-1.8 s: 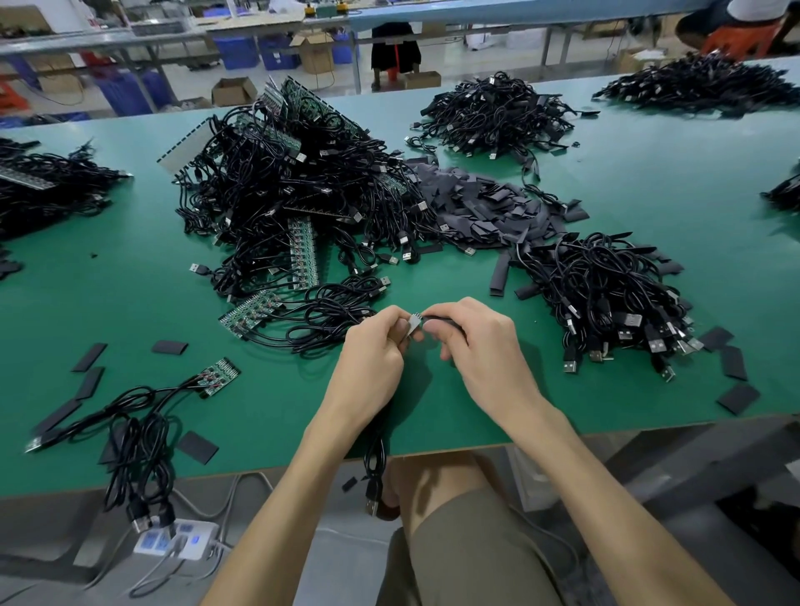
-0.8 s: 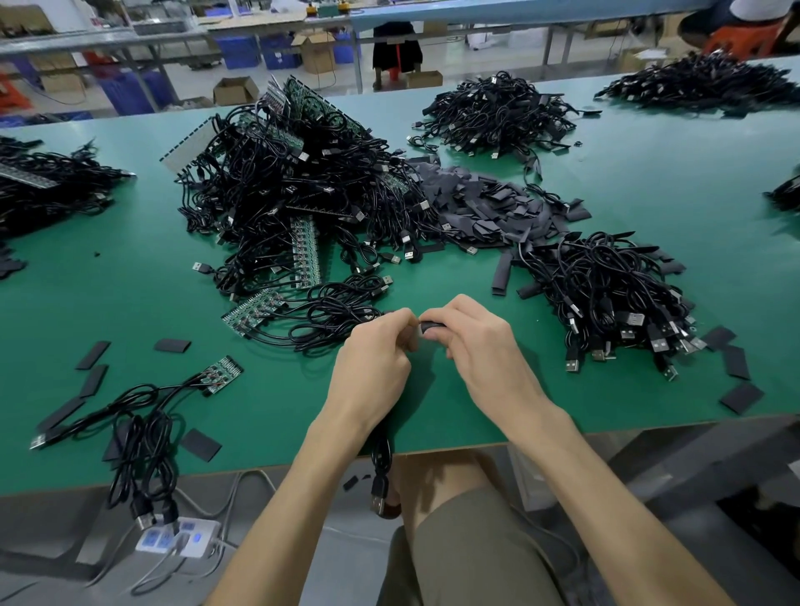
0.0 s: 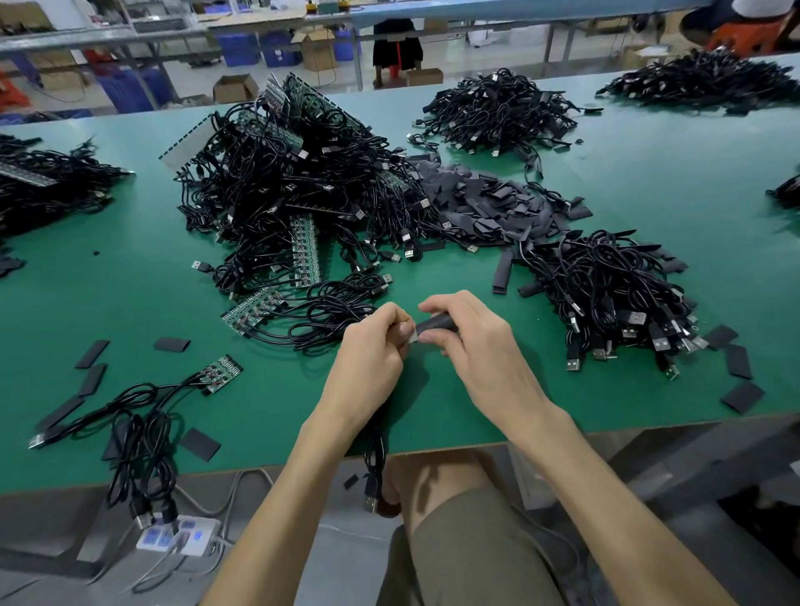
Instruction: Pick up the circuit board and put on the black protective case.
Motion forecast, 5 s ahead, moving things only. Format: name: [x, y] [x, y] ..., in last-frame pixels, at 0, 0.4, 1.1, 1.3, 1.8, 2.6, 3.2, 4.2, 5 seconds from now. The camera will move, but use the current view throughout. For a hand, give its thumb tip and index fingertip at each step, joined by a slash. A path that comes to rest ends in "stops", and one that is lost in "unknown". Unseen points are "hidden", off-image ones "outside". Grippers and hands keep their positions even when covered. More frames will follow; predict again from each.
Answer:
black USB cable with small circuit board: [376, 445] [372, 440] [376, 428] [376, 429] [377, 429] [376, 431] [373, 431] [371, 428] [372, 424]
black protective sleeve: [435, 324] [437, 326] [441, 323] [441, 328] [440, 331] [431, 326] [432, 327] [442, 310] [445, 307]
left hand: [395, 330]/[404, 341] [407, 320]/[418, 329] [408, 319]/[414, 323] [408, 324]/[414, 327] [410, 328]/[415, 333] [414, 324]/[416, 323] [414, 330]/[419, 331] [417, 319]/[421, 342] [426, 322]/[425, 342]
right hand: [426, 331]/[424, 311] [428, 335]/[424, 325] [428, 330]/[428, 318] [426, 333]/[424, 323] [423, 337]/[422, 326] [428, 320]/[424, 330] [425, 325]/[425, 339] [438, 318]/[430, 312] [435, 317]/[432, 309]

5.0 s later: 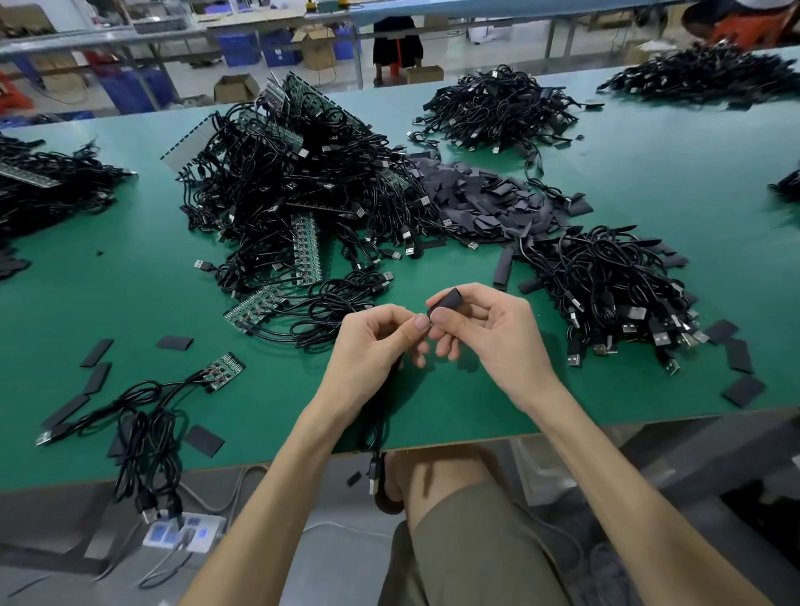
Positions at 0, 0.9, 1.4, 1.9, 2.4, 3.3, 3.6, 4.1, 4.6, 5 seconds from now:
black USB cable with small circuit board: [374, 420] [371, 420] [384, 418] [479, 402] [568, 256] hidden hidden hidden hidden hidden
black protective sleeve: [445, 304] [442, 311] [449, 306] [476, 288] hidden hidden hidden hidden hidden hidden
green circuit board strip with attached cables: [308, 310] [308, 310] [308, 310] [308, 310] [308, 310] [295, 312] [321, 303] [412, 288] [409, 287] [408, 279]
left hand: [427, 318]/[426, 339] [425, 319]/[420, 344] [434, 323]/[431, 344] [472, 370]/[458, 383] [556, 224]/[553, 243] [394, 311]/[361, 278] [399, 310]/[393, 291] [353, 284]/[345, 263] [356, 289]/[343, 281] [367, 283]/[360, 281]
right hand: [436, 314]/[433, 306] [427, 323]/[426, 317] [455, 293]/[437, 315] [486, 272]/[460, 295] [467, 289]/[456, 315] [459, 299]/[476, 268] [426, 323]/[425, 293] [478, 282]/[475, 281] [473, 279]/[479, 275] [459, 286]/[492, 250]

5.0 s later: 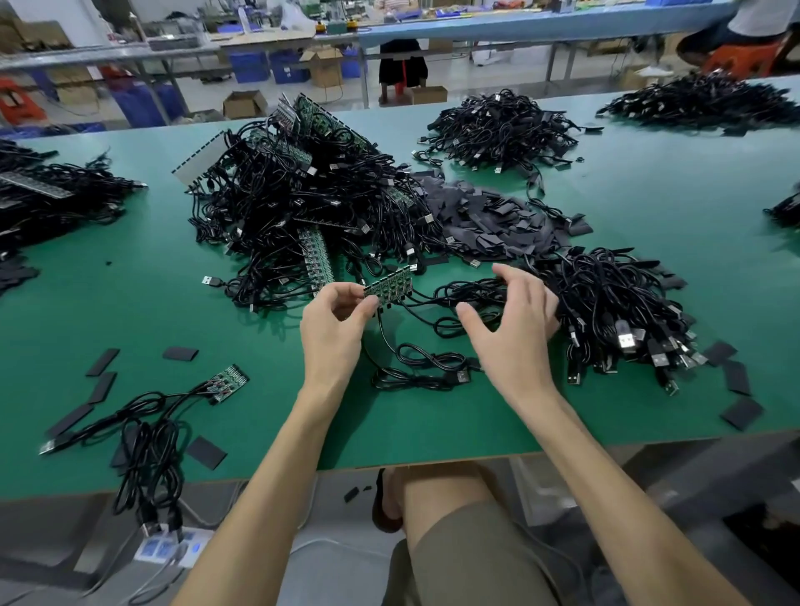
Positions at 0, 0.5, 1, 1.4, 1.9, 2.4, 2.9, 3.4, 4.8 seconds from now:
green circuit board strip with attached cables: [412, 296] [413, 308] [446, 322] [455, 332] [451, 331] [454, 333] [458, 321] [415, 308] [334, 321]
black USB cable with small circuit board: [412, 366] [405, 374] [415, 404] [416, 411] [417, 399] [421, 416] [520, 366] stops
left hand: [372, 298]/[365, 296] [363, 306]/[365, 300] [417, 320]/[414, 310] [422, 326]/[415, 326] [387, 288]/[391, 283] [431, 311]/[424, 315] [439, 331]/[431, 299] [368, 317]/[379, 279] [458, 278]/[454, 281]
right hand: [462, 303]/[495, 269] [437, 312]/[470, 266] [435, 320]/[440, 310] [436, 327]/[452, 334] [431, 324]/[442, 305] [403, 348]/[426, 277] [498, 276]/[479, 274] [504, 287]/[499, 281] [487, 299]/[489, 298]

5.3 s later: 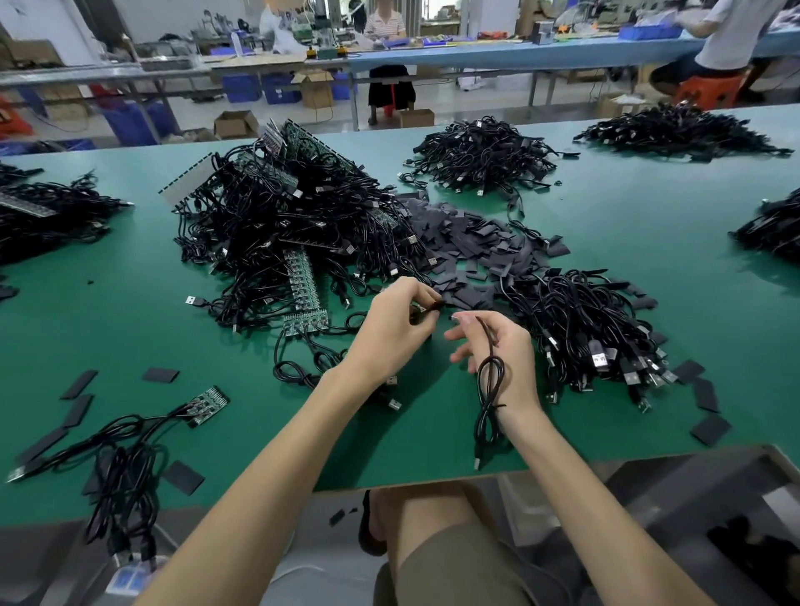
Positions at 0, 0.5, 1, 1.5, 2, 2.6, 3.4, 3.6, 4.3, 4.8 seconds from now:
black USB cable with small circuit board: [489, 381] [490, 385] [486, 393] [496, 391] [500, 390] [503, 391] [502, 390] [500, 391] [497, 391] [492, 393]
black protective sleeve: [428, 307] [404, 329] [414, 343] [416, 341] [415, 341] [415, 341] [413, 342] [416, 344] [421, 350] [424, 348]
left hand: [431, 311]/[425, 311] [395, 330]/[406, 325] [416, 349]/[419, 325] [411, 345]/[406, 338] [414, 346]/[405, 338] [411, 345]/[405, 339] [398, 348]/[404, 342] [404, 347]/[404, 344] [397, 357]/[422, 345] [392, 361]/[422, 343]
right hand: [464, 314]/[455, 320] [452, 321]/[445, 323] [433, 335]/[427, 349] [442, 327]/[437, 339] [445, 325]/[450, 336] [444, 326]/[449, 338] [441, 328]/[448, 340] [440, 330]/[447, 342] [435, 336]/[444, 347] [438, 329]/[446, 339]

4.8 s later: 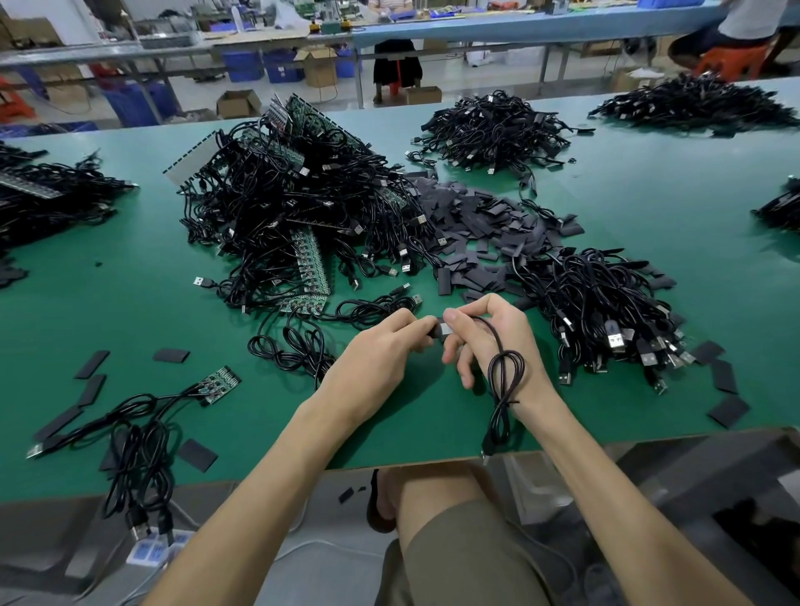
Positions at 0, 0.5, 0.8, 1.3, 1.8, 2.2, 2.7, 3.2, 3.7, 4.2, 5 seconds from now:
black USB cable with small circuit board: [504, 375] [497, 379] [495, 379] [490, 380] [483, 369] [489, 364] [494, 364] [488, 370] [491, 370] [488, 371] [486, 363]
left hand: [401, 342]/[431, 324] [417, 331]/[428, 316] [410, 334]/[428, 316] [407, 339]/[431, 310] [410, 340]/[423, 338] [435, 333]/[433, 320] [427, 334]/[430, 320] [424, 335]/[424, 337] [418, 337]/[424, 330] [427, 328]/[422, 321] [420, 321]/[414, 332]
right hand: [449, 310]/[456, 321] [433, 320]/[441, 319] [436, 326]/[435, 317] [437, 329]/[438, 323] [434, 325]/[440, 315] [446, 315]/[448, 319] [445, 320]/[448, 328] [434, 329]/[441, 333] [434, 330]/[438, 324] [438, 328]/[449, 324] [444, 315]/[449, 319]

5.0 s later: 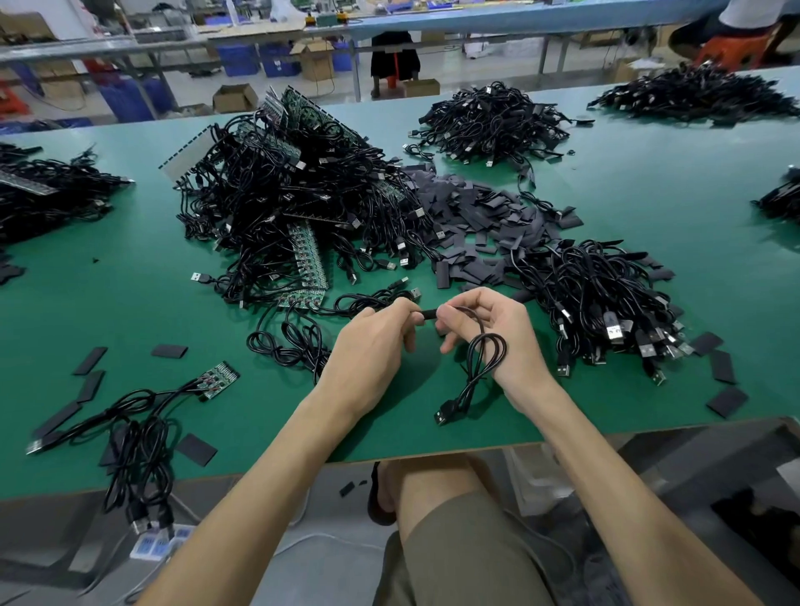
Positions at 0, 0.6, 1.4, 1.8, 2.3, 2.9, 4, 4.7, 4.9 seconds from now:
green circuit board strip with attached cables: [311, 319] [311, 319] [311, 319] [311, 319] [296, 327] [346, 319] [397, 301] [422, 310] [429, 315]
black USB cable with small circuit board: [482, 356] [488, 341] [560, 275] hidden hidden hidden hidden hidden hidden
left hand: [416, 315]/[411, 325] [465, 325]/[453, 331] [555, 259]/[536, 242] [406, 282]/[407, 265] [392, 308]/[381, 302] [426, 312]/[428, 302] [380, 294]/[372, 292] [416, 294]/[409, 292] [425, 301]/[420, 297]
right hand: [440, 309]/[446, 312] [468, 292]/[475, 292] [482, 300]/[474, 284] [467, 304]/[460, 291] [452, 315]/[450, 296] [461, 285]/[456, 292] [468, 296]/[464, 308] [431, 314]/[433, 294] [437, 313]/[437, 315]

